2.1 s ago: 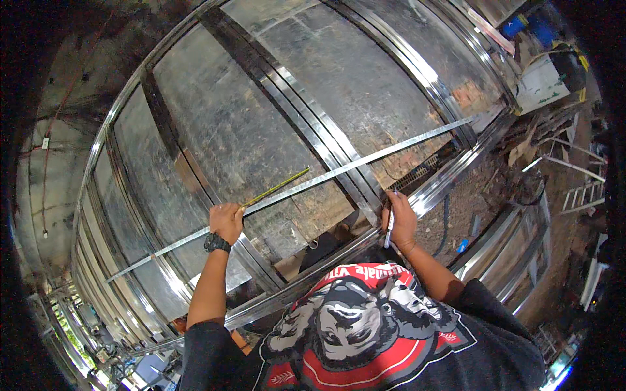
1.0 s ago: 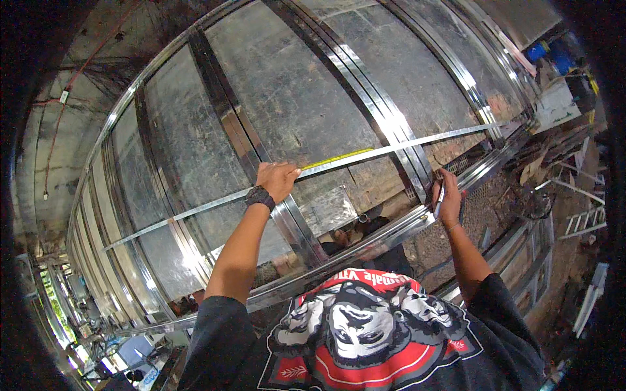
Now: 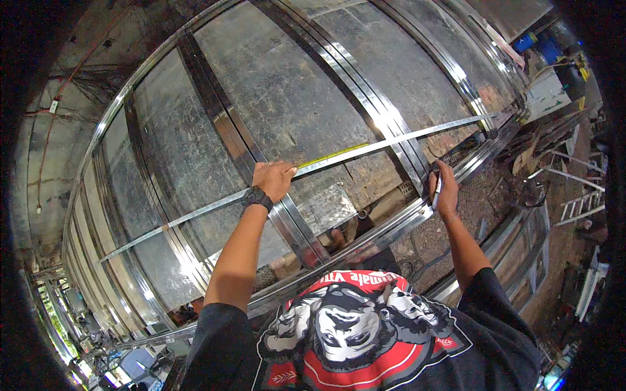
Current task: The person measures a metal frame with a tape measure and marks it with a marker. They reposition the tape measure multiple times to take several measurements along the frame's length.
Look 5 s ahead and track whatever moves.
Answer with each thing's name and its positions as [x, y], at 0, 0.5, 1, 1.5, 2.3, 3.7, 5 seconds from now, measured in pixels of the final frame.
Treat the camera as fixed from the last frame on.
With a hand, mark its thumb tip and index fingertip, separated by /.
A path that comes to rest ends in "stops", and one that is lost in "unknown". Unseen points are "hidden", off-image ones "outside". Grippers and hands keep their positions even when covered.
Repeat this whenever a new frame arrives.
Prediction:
white marker pen: [436, 192] [433, 189] [375, 181] [395, 184] [370, 174] [346, 172] [394, 207]
right hand: [433, 175]/[439, 161] [423, 166]/[424, 156] [350, 172]/[354, 166] [370, 172]/[375, 172] [341, 169]/[347, 166] [325, 169]/[330, 165] [378, 192]/[381, 184]

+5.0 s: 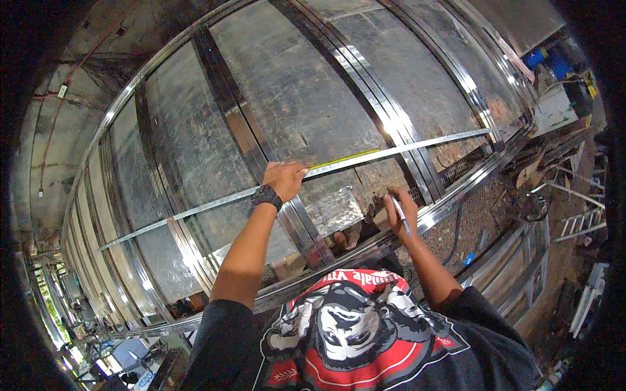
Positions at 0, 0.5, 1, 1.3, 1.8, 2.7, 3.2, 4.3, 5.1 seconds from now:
yellow and purple tape measure: [313, 167] [311, 166] [314, 166] [313, 166] [312, 167] [312, 167] [313, 167] [313, 167] [304, 177]
white marker pen: [400, 213] [379, 180] [384, 164] [384, 164] [383, 165] [383, 164] [383, 165] [383, 165] [359, 194]
left hand: [304, 171]/[301, 174] [304, 171]/[300, 171] [305, 170]/[301, 171] [304, 171]/[301, 172] [304, 172]/[301, 171] [303, 171]/[302, 171] [303, 171]/[303, 171] [305, 172]/[302, 171] [296, 181]/[290, 173]
right hand: [385, 198]/[388, 190] [361, 173]/[363, 167] [373, 152]/[371, 145] [372, 152]/[370, 146] [371, 151]/[370, 146] [372, 151]/[370, 147] [372, 151]/[371, 146] [372, 151]/[371, 147] [348, 182]/[344, 169]

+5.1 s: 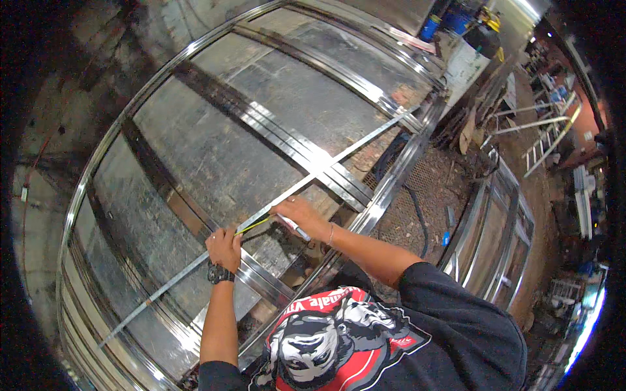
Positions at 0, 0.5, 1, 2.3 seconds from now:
yellow and purple tape measure: [245, 230] [219, 264] [255, 305] [269, 300]
white marker pen: [294, 228] [304, 201] [302, 202] [319, 185]
long flat metal strip: [238, 230] [237, 229] [238, 230] [206, 250]
left hand: [239, 235]/[232, 230] [210, 249]/[216, 254] [243, 293]/[250, 297] [255, 286]/[247, 287]
right hand: [281, 220]/[272, 211] [303, 193]/[292, 180] [303, 194]/[293, 187] [306, 182]/[305, 174]

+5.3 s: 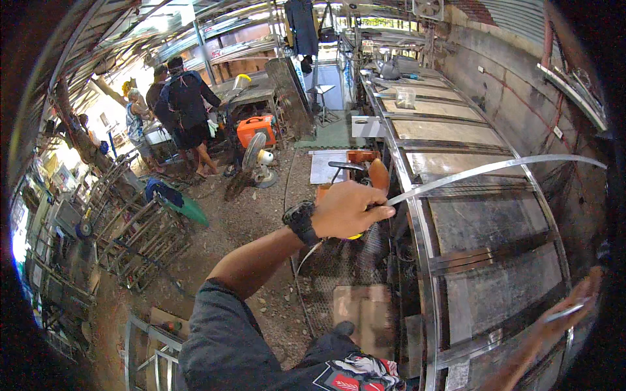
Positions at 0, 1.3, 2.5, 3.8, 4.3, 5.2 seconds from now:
yellow and purple tape measure: [354, 236] [459, 50] [510, 216] [466, 182] [451, 222] outside
white marker pen: [565, 313] [388, 317] outside [486, 380] [471, 367] outside
long flat metal strip: [489, 167] [439, 190] [515, 294] [492, 301] [475, 311] [494, 373]
left hand: [393, 214]/[378, 213] [473, 41]/[467, 42] [505, 181]/[502, 183] [487, 192]/[479, 190] [468, 224]/[465, 221] outside
right hand: [568, 288]/[577, 274] [395, 298]/[402, 298] outside [488, 379]/[486, 384] [476, 365]/[480, 367] outside

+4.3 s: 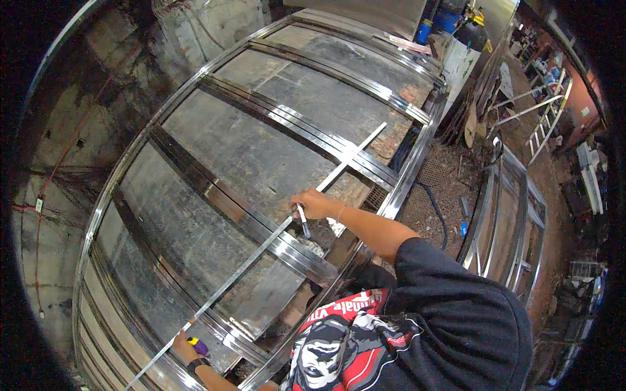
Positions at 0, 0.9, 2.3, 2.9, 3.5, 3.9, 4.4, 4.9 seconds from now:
yellow and purple tape measure: [198, 345] [369, 153] [373, 151] [374, 151] [374, 151] [377, 144] [378, 146] [377, 152]
white marker pen: [303, 220] [403, 136] [399, 126] [404, 131] [403, 132] stops
long flat metal strip: [248, 264] [305, 205] stops
left hand: [183, 327]/[183, 329] [374, 151]/[364, 154] [373, 147]/[369, 154] unknown
right hand: [297, 216]/[296, 206] [390, 135]/[393, 132] [391, 123]/[387, 124] [391, 137]/[394, 137] [391, 137]/[393, 138] [389, 128]/[384, 128] stops

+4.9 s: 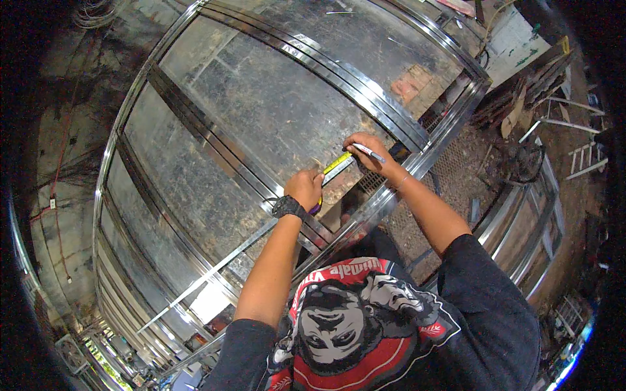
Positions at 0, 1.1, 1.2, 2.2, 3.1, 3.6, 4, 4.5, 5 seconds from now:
yellow and purple tape measure: [324, 180] [324, 177] [324, 176] [325, 175] [325, 176] [325, 175] [325, 174] [315, 184] [261, 244]
white marker pen: [368, 152] [381, 163] [377, 162] [382, 155] [372, 169] [360, 173] [380, 161] [358, 164] [354, 158]
long flat metal strip: [214, 268] [213, 268] [213, 268] [212, 269] [213, 270] [211, 273] stops
left hand: [322, 175]/[317, 177] [322, 176]/[319, 176] [323, 177]/[320, 176] [323, 177]/[320, 176] [323, 176]/[321, 174] [323, 176]/[322, 176] [323, 175]/[322, 176] [313, 181]/[313, 178] [271, 221]/[259, 225]
right hand: [348, 149]/[346, 145] [357, 163]/[362, 160] [352, 165]/[359, 164] [353, 160]/[360, 161] [347, 171]/[352, 171] [339, 174]/[348, 174] [352, 153]/[353, 152] [339, 163]/[333, 152] [333, 165]/[334, 162]

